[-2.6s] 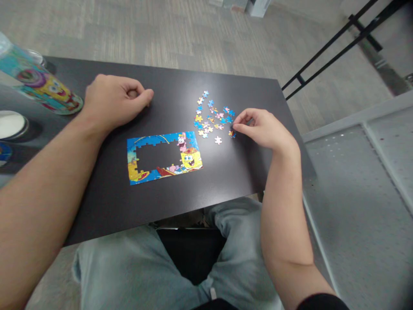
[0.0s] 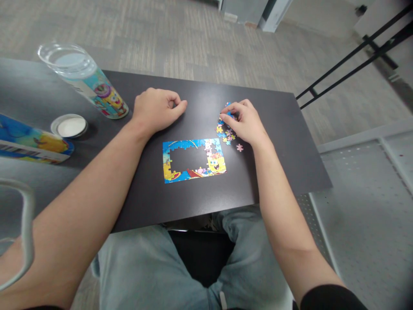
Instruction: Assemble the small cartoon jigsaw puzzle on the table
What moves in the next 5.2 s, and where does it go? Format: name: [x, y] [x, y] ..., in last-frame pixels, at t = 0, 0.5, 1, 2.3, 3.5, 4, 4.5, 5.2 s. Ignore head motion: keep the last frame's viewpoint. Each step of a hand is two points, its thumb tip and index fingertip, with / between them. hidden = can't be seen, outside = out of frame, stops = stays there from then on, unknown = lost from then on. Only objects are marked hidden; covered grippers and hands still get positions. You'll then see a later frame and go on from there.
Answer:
yellow and blue puzzle piece: [221, 115] [221, 118] [221, 116] [183, 167] [181, 170] stops
yellow puzzle piece: [219, 129] [219, 129] [219, 129] [219, 129] [219, 129] [218, 129] [212, 131] [172, 168]
left hand: [186, 106]/[179, 113] [185, 105]/[178, 112] [186, 104]/[182, 111] [187, 102]/[185, 107] [187, 103]/[185, 110] [185, 105]/[181, 111] [186, 104]/[181, 110] [186, 103]/[186, 108]
right hand: [222, 118]/[220, 115] [223, 121]/[223, 118] [220, 119]/[222, 116] [176, 174]/[183, 163] [228, 127]/[229, 127] [217, 134]/[223, 130] [210, 135]/[214, 129] [173, 173]/[174, 171]

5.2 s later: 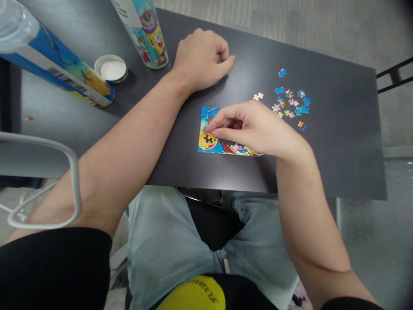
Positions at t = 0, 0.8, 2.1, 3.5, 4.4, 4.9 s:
yellow and turquoise puzzle piece: hidden hidden [268, 119] [216, 125] [204, 130] [204, 130]
left hand: [230, 60]/[226, 69] [229, 60]/[223, 66] [229, 61]/[217, 69] [232, 61]/[227, 73] [231, 60]/[223, 65] [232, 58]/[222, 66]
right hand: [207, 139]/[207, 137] [208, 137]/[203, 136] [261, 125]/[271, 121] [209, 129]/[213, 125] [211, 131]/[206, 129] [207, 133]/[206, 132]

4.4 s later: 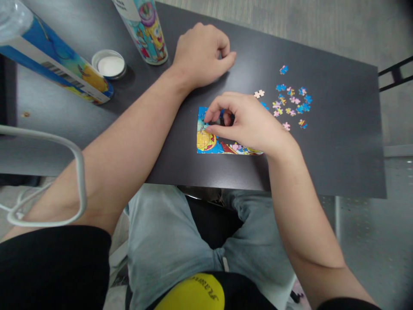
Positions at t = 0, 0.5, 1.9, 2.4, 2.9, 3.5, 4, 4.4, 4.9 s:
blue puzzle piece with pale back: [259, 94] [259, 94] [259, 94] [258, 90] [267, 84] [264, 90] [257, 93] [250, 110] [246, 118]
left hand: [231, 56]/[223, 62] [232, 54]/[222, 62] [223, 53]/[209, 64] [225, 53]/[211, 65] [227, 56]/[215, 66] [232, 59]/[221, 66] [225, 54]/[215, 66] [226, 55]/[216, 65] [229, 54]/[221, 65]
right hand: [211, 129]/[206, 127] [207, 131]/[206, 130] [284, 102]/[281, 96] [254, 96]/[250, 92] [254, 91]/[259, 91] [254, 87]/[253, 72] [256, 91]/[253, 80] [241, 113]/[239, 98] [241, 119]/[239, 105]

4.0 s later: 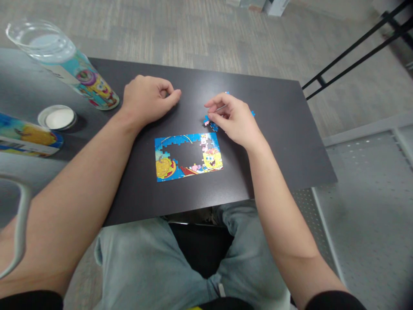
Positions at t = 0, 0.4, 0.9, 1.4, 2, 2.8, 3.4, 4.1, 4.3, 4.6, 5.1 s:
blue puzzle piece with pale back: [207, 120] [199, 136] [198, 144] [198, 147] [198, 145] [199, 141] stops
left hand: [176, 92]/[172, 100] [177, 92]/[173, 100] [178, 92]/[177, 100] [179, 92]/[178, 99] [180, 92]/[180, 99] [179, 92]/[176, 100] [175, 91]/[165, 100] [173, 91]/[164, 100] [172, 90]/[164, 99] [172, 90]/[164, 100] [175, 91]/[168, 99]
right hand: [208, 117]/[203, 108] [195, 139]/[191, 126] [198, 143]/[192, 133] [194, 150]/[200, 139] [194, 148]/[200, 138] [201, 124]/[211, 124] [256, 115]/[256, 113] [242, 122]/[251, 119] [244, 116]/[248, 115] [256, 111]/[254, 113] [250, 124]/[253, 120]

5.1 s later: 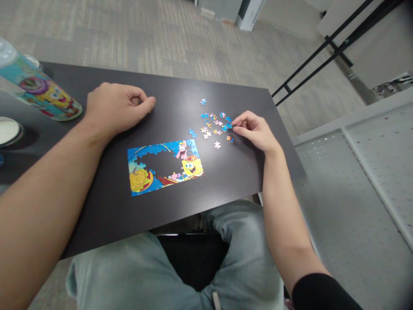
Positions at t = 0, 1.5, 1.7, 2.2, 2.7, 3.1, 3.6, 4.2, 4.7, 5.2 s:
left hand: [150, 100]/[143, 108] [156, 102]/[151, 106] [160, 106]/[157, 109] [159, 104]/[158, 107] [155, 101]/[152, 105] [144, 95]/[136, 104] [151, 90]/[140, 95] [152, 96]/[141, 99] [153, 89]/[140, 96] [153, 90]/[143, 97]
right hand: [228, 130]/[231, 126] [224, 122]/[224, 114] [225, 121]/[223, 113] [225, 120]/[224, 112] [224, 121]/[225, 111] [224, 121]/[225, 110] [222, 109]/[225, 106] [206, 115]/[205, 112] [207, 107]/[200, 102] [199, 111]/[203, 106]

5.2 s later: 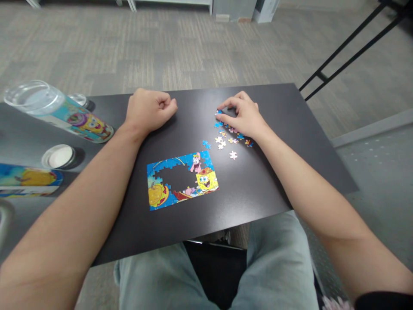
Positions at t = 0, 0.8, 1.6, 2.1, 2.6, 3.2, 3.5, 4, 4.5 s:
blue and pink puzzle piece: [218, 113] hidden [196, 161] [200, 160] [201, 158] [205, 159] stops
left hand: [170, 104]/[161, 112] [173, 103]/[164, 111] [176, 103]/[168, 110] [176, 103]/[166, 109] [175, 101]/[175, 109] [179, 103]/[165, 111] stops

